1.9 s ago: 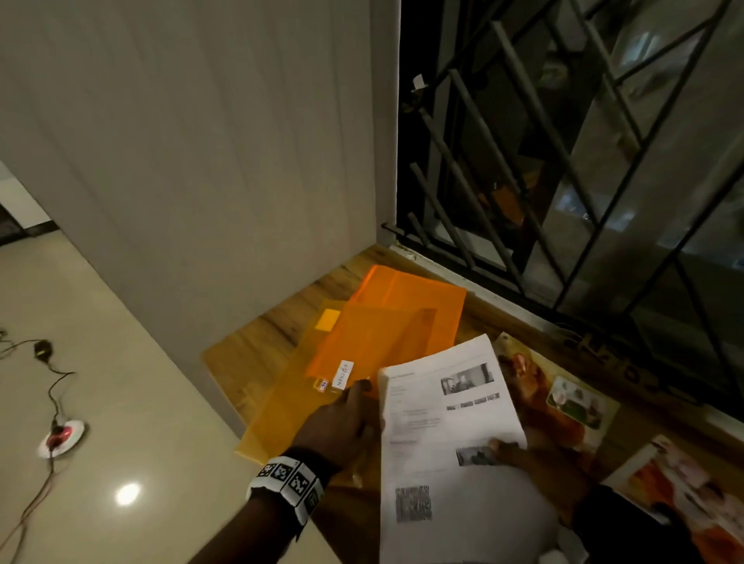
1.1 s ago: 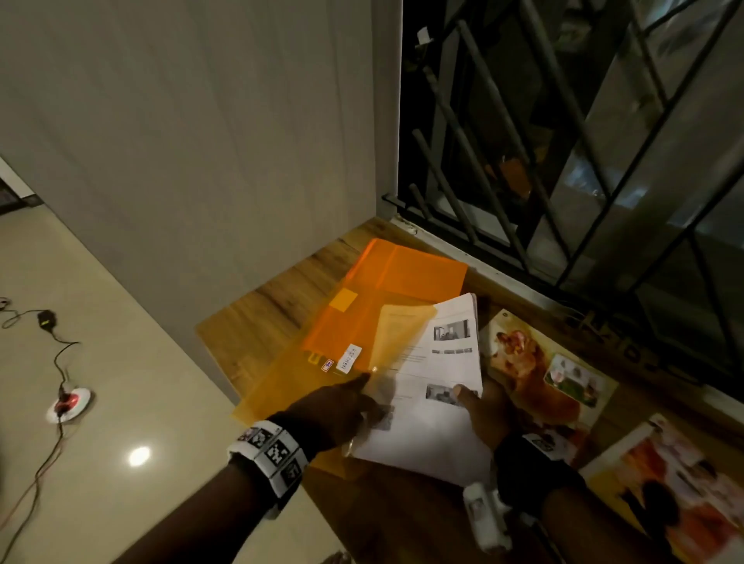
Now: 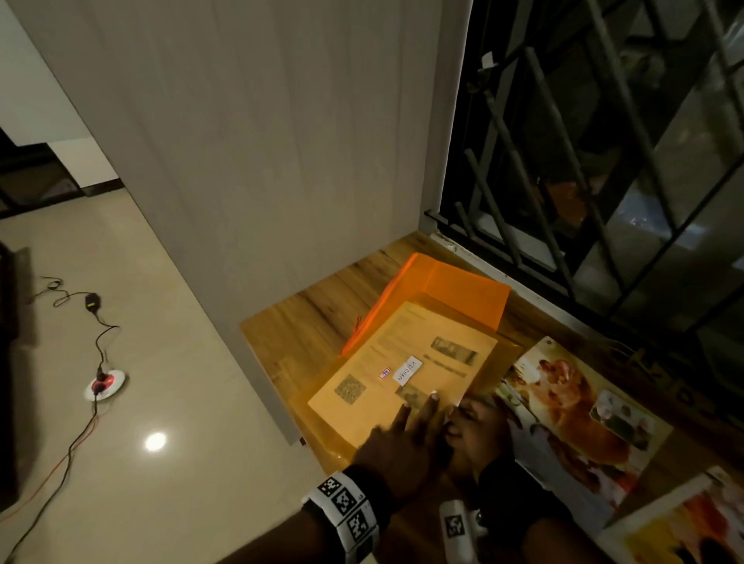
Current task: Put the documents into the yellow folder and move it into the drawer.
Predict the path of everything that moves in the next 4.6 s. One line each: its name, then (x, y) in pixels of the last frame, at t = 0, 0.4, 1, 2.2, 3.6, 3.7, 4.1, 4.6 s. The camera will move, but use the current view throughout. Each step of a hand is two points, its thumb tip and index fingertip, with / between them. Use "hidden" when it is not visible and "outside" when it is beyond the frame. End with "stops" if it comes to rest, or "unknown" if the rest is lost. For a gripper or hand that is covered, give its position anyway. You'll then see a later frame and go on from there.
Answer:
translucent yellow folder: (402, 386) (401, 379) (386, 384) (379, 391) (379, 391) (379, 391) (381, 388) (377, 383)
wooden desk drawer: hidden hidden hidden (345, 448) (311, 521) (305, 505) stops
left hand: (450, 456)/(449, 409) (421, 452)/(449, 406) (334, 417)/(353, 377) (302, 435)/(321, 451) outside (154, 557)/(170, 560) (306, 419)/(323, 380) (308, 422)/(329, 394)
right hand: (449, 409)/(442, 407) (455, 410)/(445, 406) (465, 433)/(458, 438) outside/(370, 558) outside outside (391, 445)/(423, 447) (385, 441)/(407, 436)

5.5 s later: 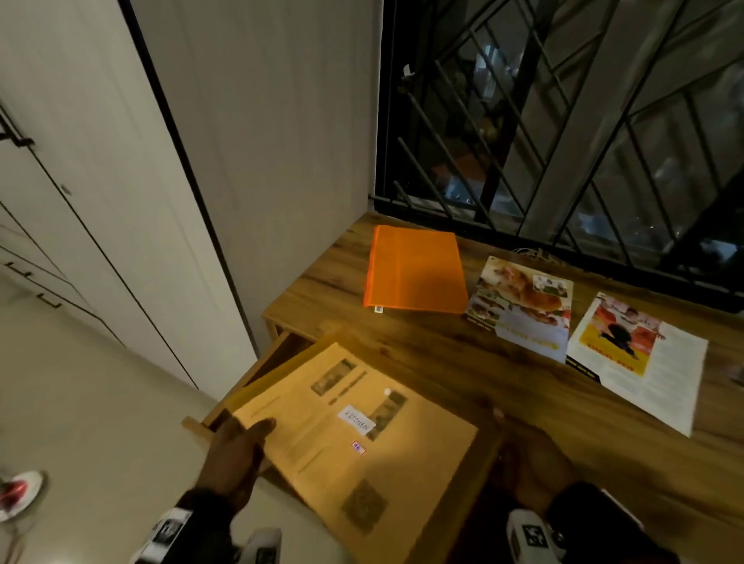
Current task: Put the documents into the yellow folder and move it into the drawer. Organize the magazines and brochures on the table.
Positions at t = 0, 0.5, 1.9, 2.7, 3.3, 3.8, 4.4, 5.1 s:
white printed documents with QR code: (355, 440) (367, 475) (397, 419) hidden hidden hidden hidden hidden
translucent yellow folder: (360, 440) (370, 475) (397, 419) hidden hidden hidden hidden hidden
wooden desk drawer: (360, 459) (360, 459) (374, 429) hidden hidden hidden hidden hidden
magazine page with bear photos: (523, 305) (523, 305) (523, 305) (523, 305) (523, 305) (519, 305) (519, 282) (520, 237)
left hand: (273, 424)/(275, 404) (302, 448)/(268, 414) (347, 440)/(342, 446) (396, 350)/(385, 358) (464, 321)/(451, 298) unknown
right hand: (485, 414)/(471, 409) (456, 464)/(452, 459) outside/(470, 499) (493, 460)/(499, 416) (531, 345)/(533, 328) (540, 353)/(533, 335) (552, 320)/(540, 300) (558, 215)/(552, 221)

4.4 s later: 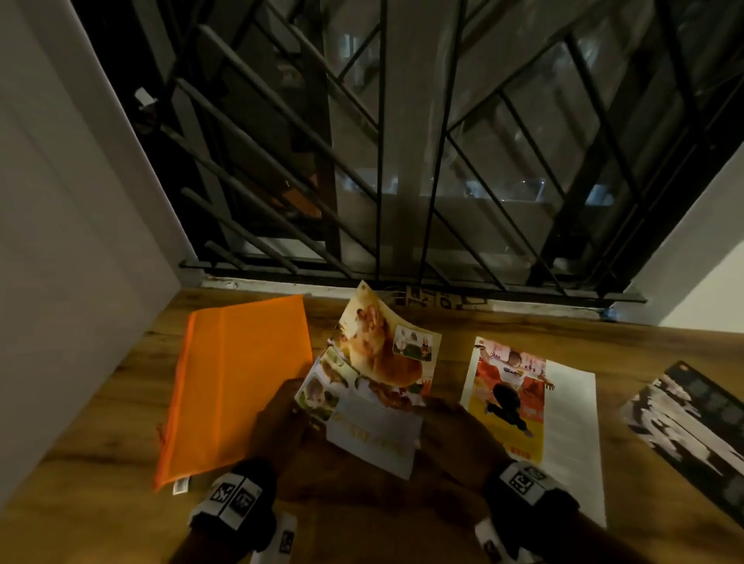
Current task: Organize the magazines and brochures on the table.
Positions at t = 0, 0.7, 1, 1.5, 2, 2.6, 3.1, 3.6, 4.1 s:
magazine page with bear photos: (372, 378) (352, 325) (383, 327) (390, 394) (384, 418) (390, 418) stops
white magazine page with yellow and red picture: (537, 419) (537, 419) (537, 419) (537, 419) (537, 419) (563, 446) (566, 443) (561, 442) (560, 428)
left hand: (313, 404)/(318, 382) (265, 332)/(238, 301) (299, 348)/(287, 342) (333, 414)/(325, 368) (346, 417)/(322, 377) (423, 424)/(410, 402) (505, 433)/(490, 436) (523, 416)/(499, 401) (515, 390)/(509, 368)
right hand: (419, 438)/(400, 406) (389, 291)/(388, 294) (425, 306)/(421, 307) (449, 374)/(444, 372) (506, 436)/(500, 421) (596, 471)/(592, 446) (614, 501)/(632, 461) (613, 499)/(635, 454) (640, 424)/(636, 403)

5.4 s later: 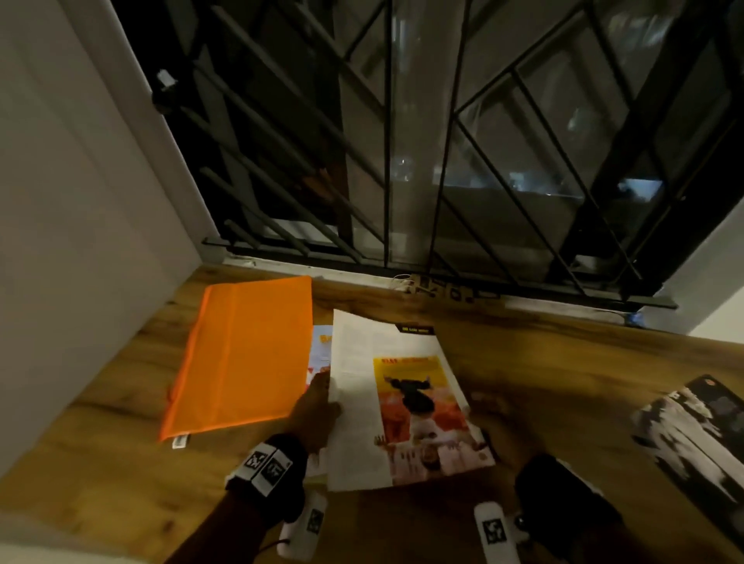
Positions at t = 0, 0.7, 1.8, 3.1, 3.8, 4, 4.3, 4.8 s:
white magazine page with yellow and red picture: (398, 407) (358, 403) (511, 431) (511, 431) (511, 431) (511, 431) (511, 431) hidden
black magazine page with skyscraper: (700, 448) (700, 448) outside outside (741, 481) (651, 459) (524, 440) (486, 445)
left hand: (343, 402)/(343, 372) (327, 399)/(302, 360) (460, 427)/(434, 386) (693, 487)/(652, 418) (639, 431)/(640, 417) (570, 429)/(561, 388) (454, 428)/(464, 402) (438, 450)/(431, 419)
right hand: (465, 414)/(467, 402) (402, 415)/(409, 397) (701, 507)/(692, 490) outside outside (707, 520)/(713, 502) (580, 462)/(577, 460) (543, 447)/(566, 435)

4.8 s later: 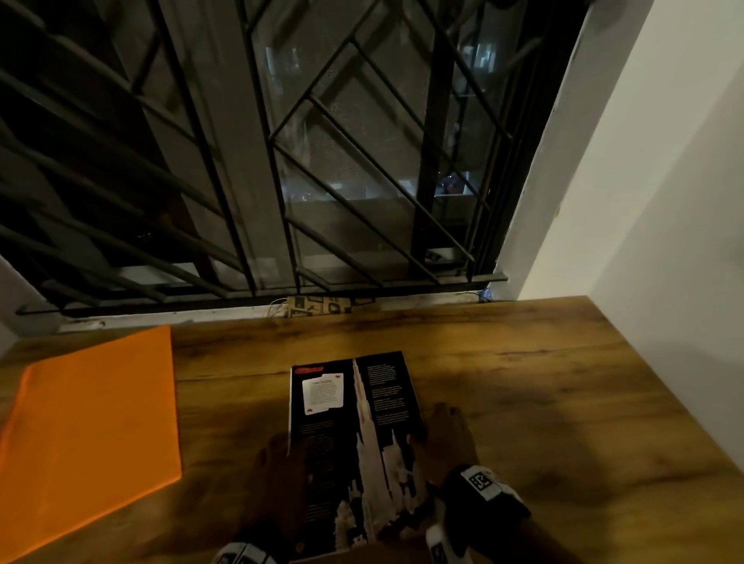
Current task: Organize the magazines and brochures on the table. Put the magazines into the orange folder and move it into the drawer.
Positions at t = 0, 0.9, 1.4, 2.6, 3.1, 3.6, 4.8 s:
orange zip folder: (90, 433) (90, 433) (90, 433) (90, 433) (90, 433) (90, 433) (4, 531)
black magazine page with skyscraper: (358, 451) (358, 440) (381, 334) (556, 408) (600, 422) (573, 399) (573, 399)
left hand: (322, 471)/(315, 440) (310, 442)/(312, 423) (329, 362)/(326, 336) (530, 403)/(523, 398) (554, 409)/(537, 395) (472, 415)/(451, 385) outside/(150, 533)
right hand: (412, 434)/(431, 416) (401, 417)/(400, 410) (437, 351)/(441, 336) (667, 460)/(657, 450) (722, 474)/(729, 461) (557, 430)/(571, 416) (181, 480)/(199, 472)

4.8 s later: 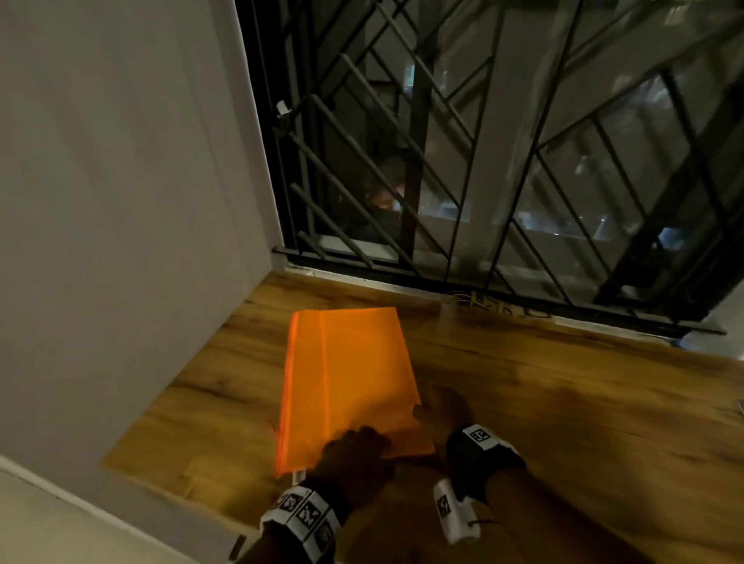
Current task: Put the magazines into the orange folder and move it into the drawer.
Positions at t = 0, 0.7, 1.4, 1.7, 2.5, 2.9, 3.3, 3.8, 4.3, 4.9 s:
orange zip folder: (346, 386) (356, 388) (374, 394) (384, 402) (565, 424) (657, 442) (711, 447) (676, 456) (681, 429) (681, 429)
left hand: (391, 462)/(386, 436) (334, 408)/(312, 384) (326, 378)/(321, 362) (383, 345)/(397, 330) (583, 364)/(609, 367) (618, 367)/(649, 395) (667, 392)/(703, 393) (597, 438)/(552, 394) outside outside
right hand: (413, 405)/(419, 406) (414, 393)/(411, 389) (409, 426)/(408, 410) (434, 368)/(434, 342) (581, 410)/(578, 383) (671, 436)/(667, 431) (690, 412)/(665, 407) (703, 457)/(686, 450) outside outside

